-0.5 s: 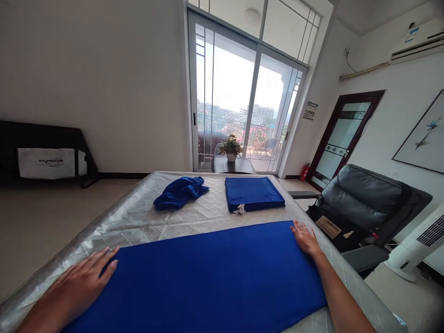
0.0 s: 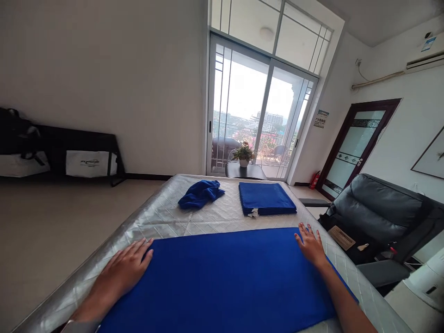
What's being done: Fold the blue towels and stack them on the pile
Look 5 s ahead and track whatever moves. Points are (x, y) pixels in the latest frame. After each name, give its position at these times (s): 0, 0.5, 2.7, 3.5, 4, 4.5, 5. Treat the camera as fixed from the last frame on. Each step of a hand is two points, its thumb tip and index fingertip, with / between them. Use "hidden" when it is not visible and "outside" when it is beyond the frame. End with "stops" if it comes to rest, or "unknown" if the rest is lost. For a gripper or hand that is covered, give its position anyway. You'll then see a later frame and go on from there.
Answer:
left hand: (150, 253)/(151, 240) (150, 253)/(152, 240) (149, 253)/(150, 241) (170, 262)/(179, 247) (172, 263)/(177, 248) (165, 271)/(175, 257) (155, 263)/(157, 246)
right hand: (296, 234)/(298, 224) (164, 264)/(183, 241) (303, 237)/(302, 228) (157, 298)/(173, 267) (235, 267)/(244, 248) (313, 254)/(315, 243) (312, 250)/(318, 238)

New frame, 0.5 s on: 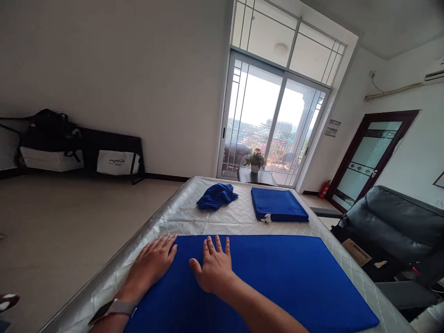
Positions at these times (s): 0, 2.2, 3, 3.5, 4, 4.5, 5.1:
left hand: (174, 248)/(175, 236) (173, 248)/(174, 237) (193, 258)/(199, 245) (193, 260)/(196, 246) (186, 267)/(193, 255) (178, 258)/(179, 242) (193, 259)/(194, 246)
right hand: (191, 258)/(205, 240) (317, 246)/(315, 237) (185, 289)/(197, 263) (253, 269)/(259, 251) (327, 265)/(329, 253) (326, 261)/(332, 248) outside/(187, 285)

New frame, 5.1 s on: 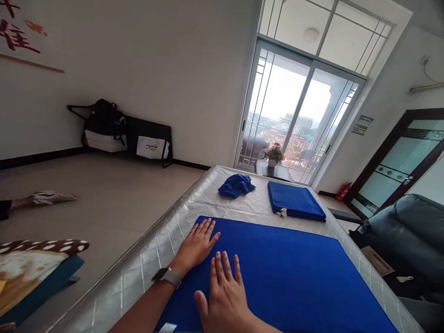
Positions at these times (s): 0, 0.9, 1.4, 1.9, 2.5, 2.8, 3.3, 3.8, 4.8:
left hand: (216, 238)/(217, 227) (212, 242)/(215, 229) (204, 239)/(210, 230) (216, 232)/(210, 218) (209, 233)/(207, 220) (203, 237)/(208, 228) unknown
right hand: (198, 294)/(213, 258) (331, 294)/(339, 276) (361, 296)/(366, 284) (226, 249)/(232, 232) (256, 239)/(261, 227) (302, 244)/(305, 234) (333, 246)/(335, 239) (335, 246)/(336, 238) (228, 237)/(234, 223)

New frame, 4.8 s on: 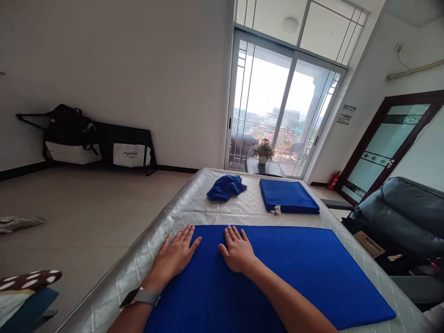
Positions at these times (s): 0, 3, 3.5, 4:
flat blue towel: (262, 269) hidden hidden (247, 259)

